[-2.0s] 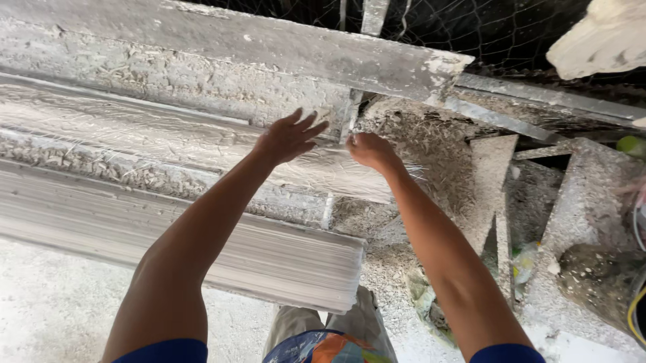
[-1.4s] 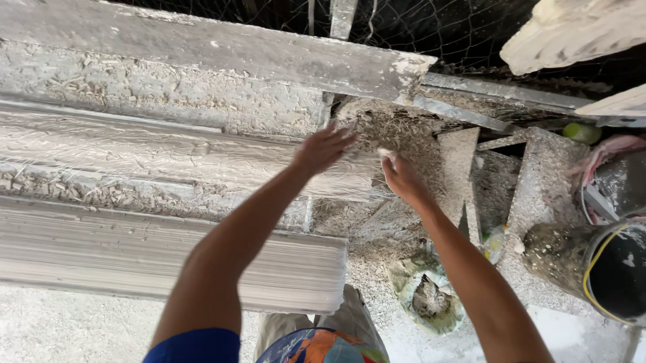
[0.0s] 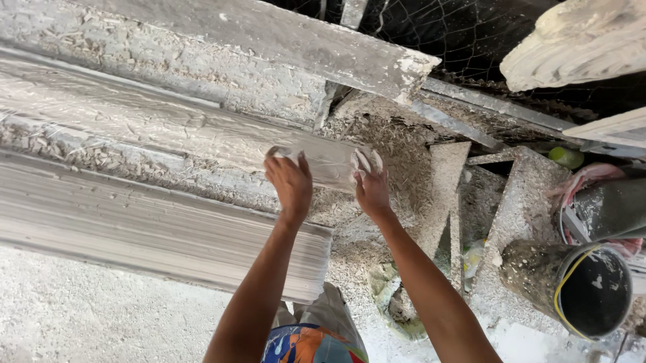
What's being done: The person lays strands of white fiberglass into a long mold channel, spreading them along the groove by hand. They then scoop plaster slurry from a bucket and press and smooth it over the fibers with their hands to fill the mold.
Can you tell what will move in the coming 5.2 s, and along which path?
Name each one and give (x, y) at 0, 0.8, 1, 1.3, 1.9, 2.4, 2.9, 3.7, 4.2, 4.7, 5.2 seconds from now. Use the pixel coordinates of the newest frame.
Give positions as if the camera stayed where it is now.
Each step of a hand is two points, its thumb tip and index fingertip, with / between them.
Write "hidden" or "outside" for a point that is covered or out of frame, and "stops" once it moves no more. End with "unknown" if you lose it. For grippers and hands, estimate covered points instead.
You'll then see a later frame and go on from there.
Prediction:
left hand: (304, 146)/(294, 145) (303, 206)/(301, 209) (298, 208)/(295, 204) (317, 219)/(310, 205) (302, 189)/(293, 186) (271, 184)/(261, 175) (211, 157)/(203, 155) (75, 125)/(68, 118) outside outside outside
right hand: (355, 170)/(352, 158) (356, 195)/(345, 162) (328, 190)/(317, 153) (290, 161)/(275, 128) (261, 158)/(258, 147) (297, 177)/(292, 142) (213, 148)/(194, 119) (73, 112)/(54, 76) outside outside outside

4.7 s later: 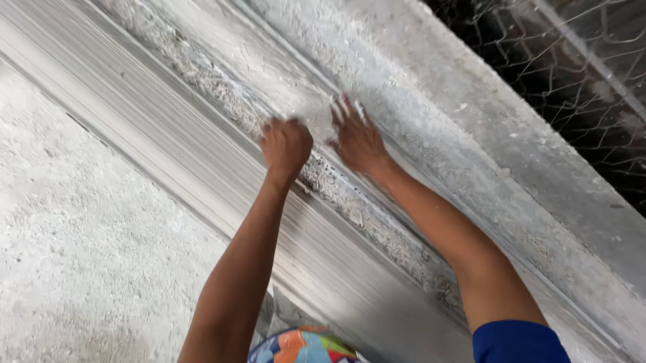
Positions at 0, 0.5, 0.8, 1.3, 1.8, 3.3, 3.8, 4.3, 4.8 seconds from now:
left hand: (299, 122)/(294, 132) (319, 175)/(312, 159) (275, 130)/(266, 114) (161, 18)/(156, 6) outside outside (227, 28)/(221, 11) (391, 181)/(389, 161) (431, 306)/(435, 288)
right hand: (326, 144)/(332, 109) (349, 178)/(357, 152) (275, 108)/(275, 71) (170, 10)/outside outside outside (255, 64)/(281, 45) (406, 190)/(429, 170) (520, 290)/(537, 270)

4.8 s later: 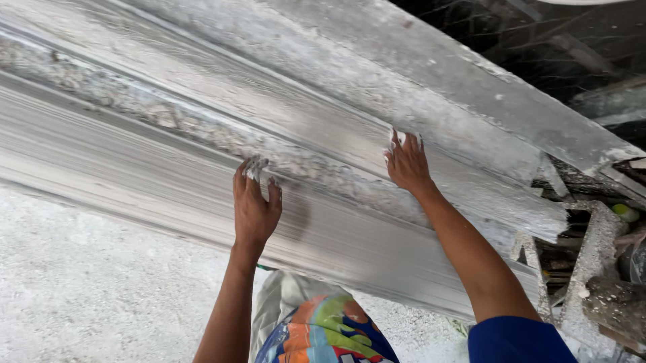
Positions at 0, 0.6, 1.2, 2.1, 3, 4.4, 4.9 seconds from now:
left hand: (272, 181)/(264, 161) (428, 228)/(426, 211) (409, 245)/(393, 232) (150, 214)/(86, 195) outside outside outside
right hand: (384, 151)/(394, 128) (513, 212)/(515, 196) (454, 210)/(452, 180) (219, 102)/(218, 56) outside outside outside

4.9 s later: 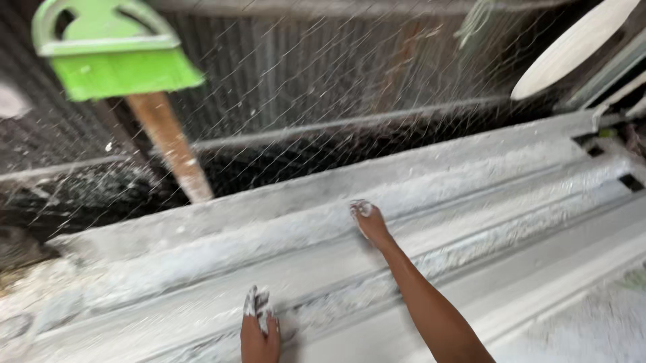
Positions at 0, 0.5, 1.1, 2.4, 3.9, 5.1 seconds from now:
white fiber string: (472, 22) (450, 24) outside outside (30, 360) (83, 341)
left hand: (268, 309)/(250, 282) (359, 264)/(340, 241) (363, 264)/(344, 243) outside outside outside
right hand: (349, 200)/(357, 200) (462, 22)/(462, 21) outside outside (50, 344)/(50, 332) (94, 333)/(107, 331)

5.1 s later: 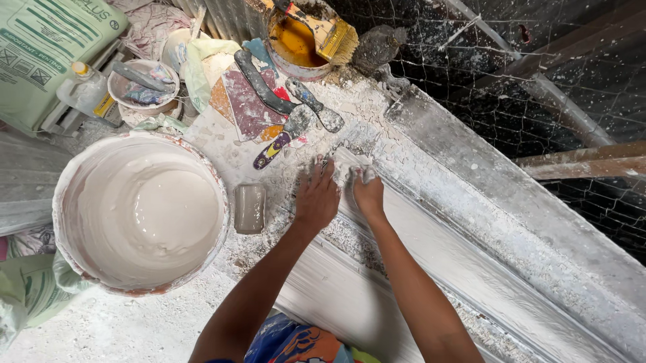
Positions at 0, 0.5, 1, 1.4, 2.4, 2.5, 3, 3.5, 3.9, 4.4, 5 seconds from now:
white fiber string: (348, 169) (375, 205) (392, 215) (386, 213) hidden hidden hidden hidden hidden hidden hidden
left hand: (340, 189)/(332, 177) (350, 190)/(346, 171) (355, 187)/(344, 168) (358, 186)/(351, 171) (347, 196)/(337, 191) (343, 192)/(333, 187) (324, 174)/(322, 162) (342, 184)/(332, 175) (349, 199)/(337, 192) (342, 223)/(334, 213) (346, 244)/(346, 230)
right hand: (354, 170)/(358, 174) (402, 228)/(407, 218) (441, 246)/(440, 244) (425, 232)/(433, 235) (409, 248)/(418, 223) (392, 232)/(413, 211) (321, 182)/(340, 155) (429, 248)/(446, 240) (397, 231)/(400, 214) (351, 211)/(350, 201) (389, 223)/(391, 220)

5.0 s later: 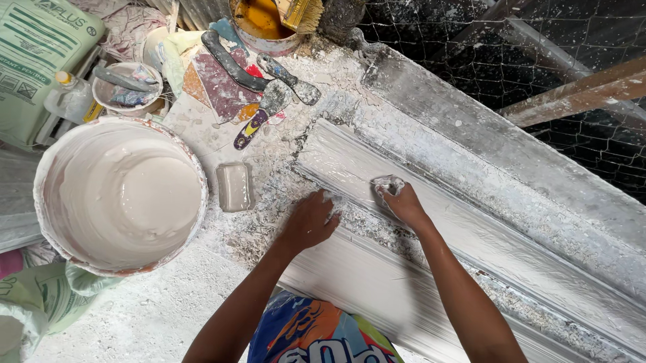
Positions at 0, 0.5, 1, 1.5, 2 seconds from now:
left hand: (337, 216)/(336, 202) (308, 203)/(302, 190) (326, 191)/(329, 185) (345, 163)/(350, 159) (306, 181)/(301, 175)
right hand: (380, 193)/(383, 190) (413, 221)/(422, 202) (365, 207)/(368, 194) (398, 196)/(402, 180) (351, 204)/(356, 191)

